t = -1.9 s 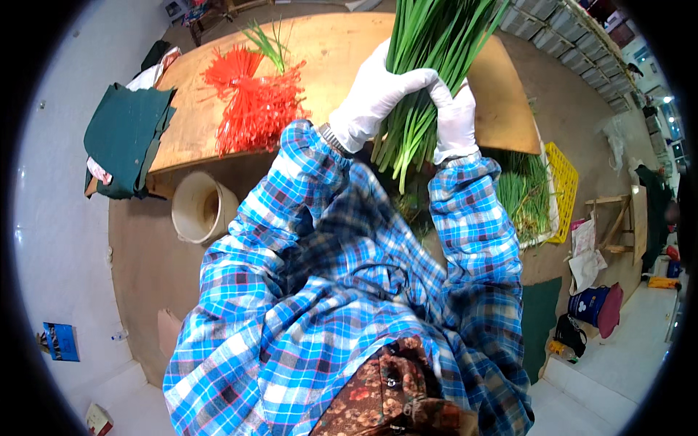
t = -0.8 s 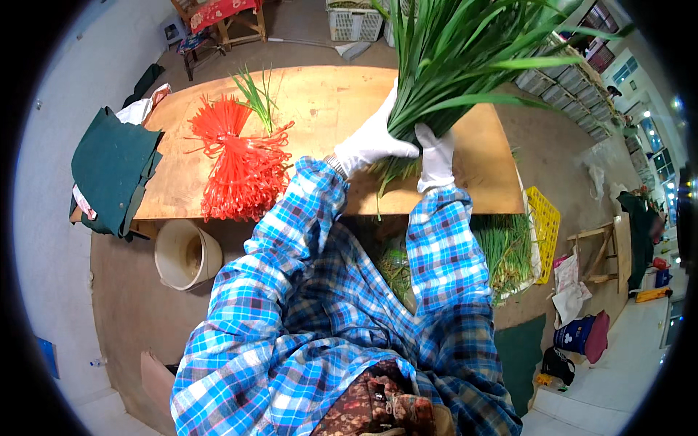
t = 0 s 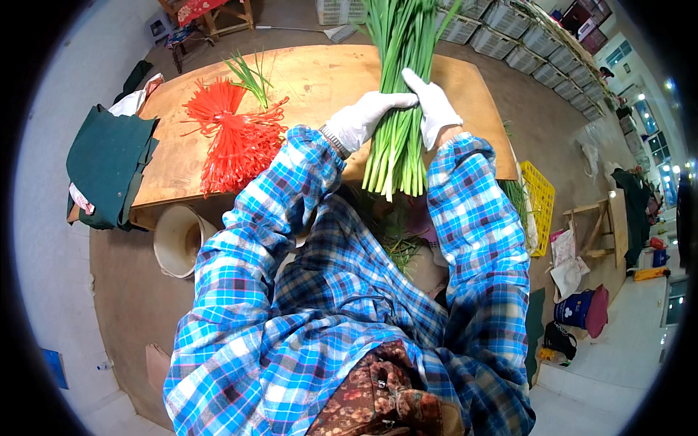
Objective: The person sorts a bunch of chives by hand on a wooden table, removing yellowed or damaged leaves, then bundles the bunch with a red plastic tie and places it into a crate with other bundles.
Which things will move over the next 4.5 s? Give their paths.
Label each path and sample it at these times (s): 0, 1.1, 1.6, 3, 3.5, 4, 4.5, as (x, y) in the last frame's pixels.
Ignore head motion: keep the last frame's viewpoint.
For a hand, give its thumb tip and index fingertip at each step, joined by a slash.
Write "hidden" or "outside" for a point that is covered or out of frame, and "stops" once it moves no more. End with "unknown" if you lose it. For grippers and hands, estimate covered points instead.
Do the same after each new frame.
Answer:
bunch of green chives: (401, 104) (383, 134) (368, 133) (215, 115) (215, 114) (204, 110) (250, 29)
red plastic tie: hidden hidden hidden hidden (299, 137) (400, 114) (418, 106)
left hand: (411, 98)/(417, 102) (395, 145)/(405, 145) (384, 144)/(396, 147) (204, 106)/(223, 104) (205, 106)/(220, 105) (190, 109)/(200, 101) (240, 11)/(255, 13)
right hand: (407, 71)/(399, 76) (382, 126)/(384, 119) (374, 125)/(376, 118) (275, 111)/(272, 110) (287, 111)/(285, 108) (443, 116)/(442, 116) (452, 116)/(452, 118)

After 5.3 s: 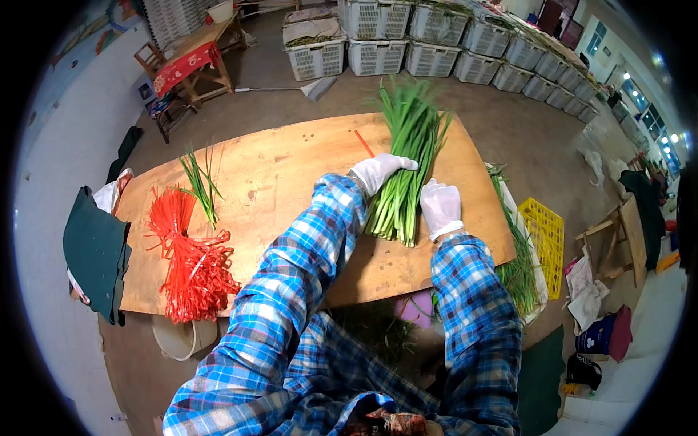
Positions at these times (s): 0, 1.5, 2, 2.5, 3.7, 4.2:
red plastic tie: (368, 147) (365, 154) (431, 196) (428, 196) (418, 199) (423, 196)
left hand: (416, 165)/(416, 169) (361, 163)/(360, 147) (354, 164)/(355, 158) (342, 164)/(340, 157) (321, 173)/(321, 169) (327, 166)/(330, 163)
right hand: (432, 191)/(433, 194) (434, 191)/(435, 194) (452, 192)/(457, 182) (445, 201)/(446, 186) (438, 197)/(436, 200) (438, 206)/(434, 197)

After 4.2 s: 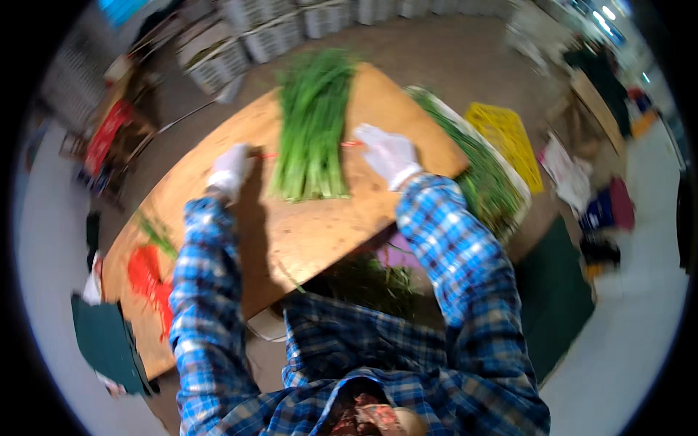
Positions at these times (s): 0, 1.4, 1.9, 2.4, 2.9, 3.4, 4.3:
left hand: (252, 158)/(255, 154) (452, 230)/(456, 231) (433, 233)/(436, 234) (370, 280)/(374, 280) (384, 255)/(367, 247) (377, 245)/(370, 236) (355, 235)/(357, 230)
right hand: (370, 144)/(362, 138) (472, 190)/(472, 181) (482, 184)/(480, 175) (494, 190)/(494, 182) (483, 256)/(484, 245) (406, 292)/(399, 284) (485, 265)/(499, 239)

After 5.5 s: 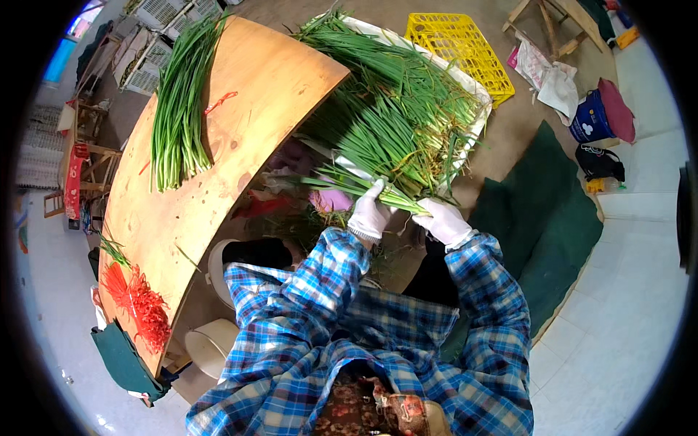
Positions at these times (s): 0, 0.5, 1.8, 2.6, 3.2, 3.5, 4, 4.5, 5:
bunch of chives with yellowed leaves: (376, 160) (367, 160) (352, 157) (349, 169) (346, 168) (344, 170) (345, 175) (372, 186) (119, 220)
left hand: (380, 180)/(386, 180) (362, 163)/(368, 174) (359, 176)/(371, 178) (344, 187)/(352, 184) (342, 189)/(349, 184) (328, 172)/(336, 168) (344, 201)/(345, 190) (370, 257)/(359, 215) (114, 295)/(83, 236)
right hand: (415, 215)/(415, 202) (403, 182)/(418, 159) (377, 225)/(389, 189) (388, 191)/(387, 178) (355, 152)/(368, 149) (344, 163)/(352, 148) (346, 205)/(355, 177) (364, 253)/(375, 221) (122, 282)/(102, 244)

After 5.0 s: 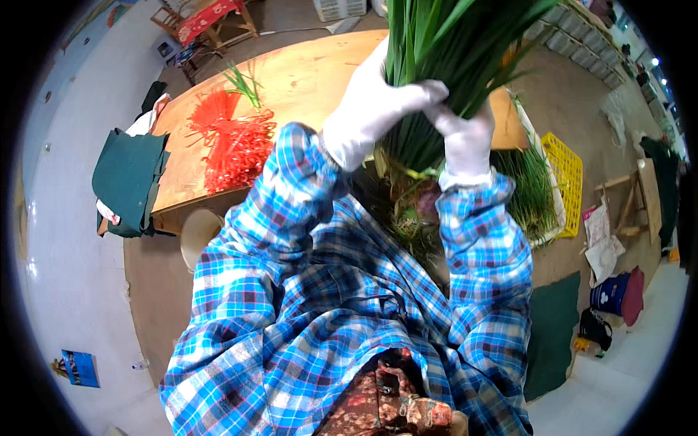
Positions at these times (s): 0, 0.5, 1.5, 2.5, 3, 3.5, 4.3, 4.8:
bunch of chives with yellowed leaves: (428, 76) (389, 55) (371, 45) (385, 64) (379, 64) (349, 45) (320, 68) (312, 61)
left hand: (443, 98)/(432, 51) (397, 50)/(379, 2) (371, 5)/outside (418, 3)/outside outside outside outside outside
right hand: (424, 101)/(440, 72) (380, 64)/(391, 40) (374, 46)/(394, 18) (390, 17)/outside (383, 33)/(385, 0) (394, 162)/(431, 110) (439, 235)/(435, 227) (433, 234)/(460, 180)

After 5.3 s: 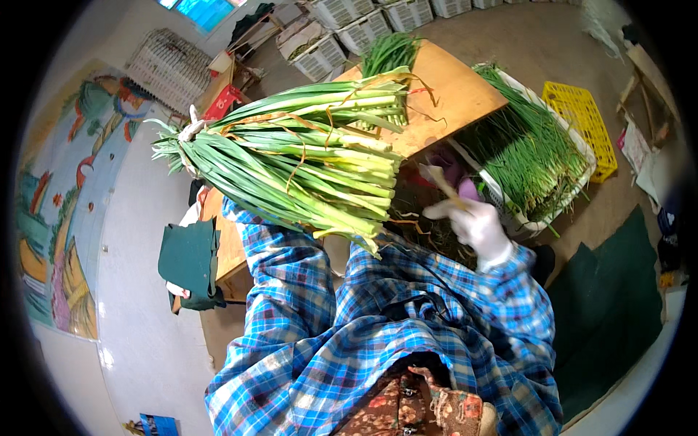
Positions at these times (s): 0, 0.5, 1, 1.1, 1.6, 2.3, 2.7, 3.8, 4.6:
bunch of chives with yellowed leaves: (289, 155) (306, 157) (347, 163) (348, 160) (337, 160) (351, 152) stops
left hand: (179, 140)/(192, 103) (216, 133)/(229, 99) (227, 140)/(239, 108) (230, 140)/(242, 109) (262, 133)/(269, 131) (281, 122)/(285, 123) (286, 121)/(290, 123) stops
right hand: (448, 216)/(435, 213) (378, 235)/(376, 188) (430, 243)/(422, 238) (437, 239)/(430, 236) (451, 229)/(434, 228) (417, 211)/(415, 186) (483, 225)/(479, 228) (470, 234)/(473, 230) (456, 205)/(448, 198)

